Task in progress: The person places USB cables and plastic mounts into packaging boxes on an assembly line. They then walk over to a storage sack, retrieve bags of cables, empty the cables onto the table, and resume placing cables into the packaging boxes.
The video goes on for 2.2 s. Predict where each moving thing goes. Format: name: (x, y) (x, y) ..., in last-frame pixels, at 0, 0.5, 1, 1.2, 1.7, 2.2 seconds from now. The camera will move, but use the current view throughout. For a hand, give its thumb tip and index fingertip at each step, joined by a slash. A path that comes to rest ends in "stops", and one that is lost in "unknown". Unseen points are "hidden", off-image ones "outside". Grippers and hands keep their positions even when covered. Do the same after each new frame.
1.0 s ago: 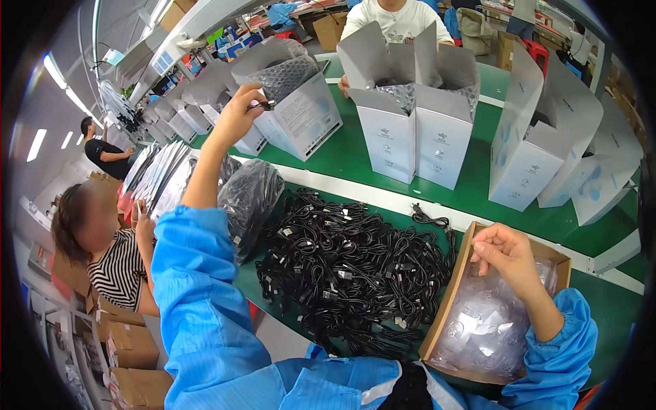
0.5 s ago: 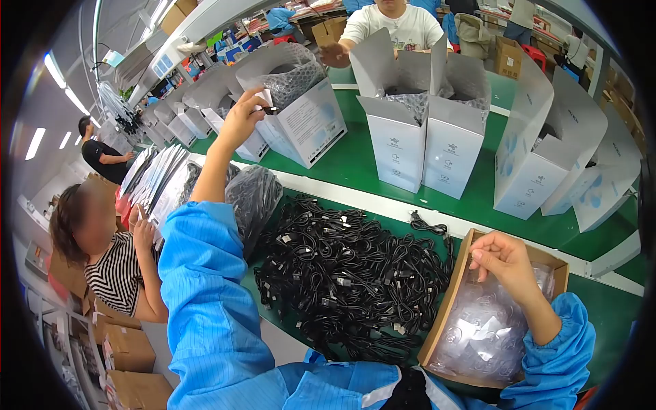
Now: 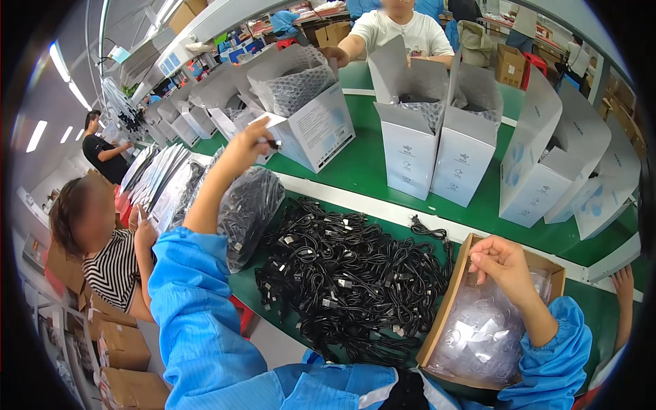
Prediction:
coiled black USB cable: (273, 145) (275, 99) (251, 83) (248, 100) (310, 55) (304, 72)
clear plastic mount: (474, 272) (466, 268) (455, 263) (450, 262) (441, 259) (429, 255)
left hand: (262, 141)/(267, 135) (268, 103)/(272, 96) (245, 87)/(247, 79) (245, 107)/(248, 100) (304, 61)/(306, 53) (310, 57)/(309, 52)

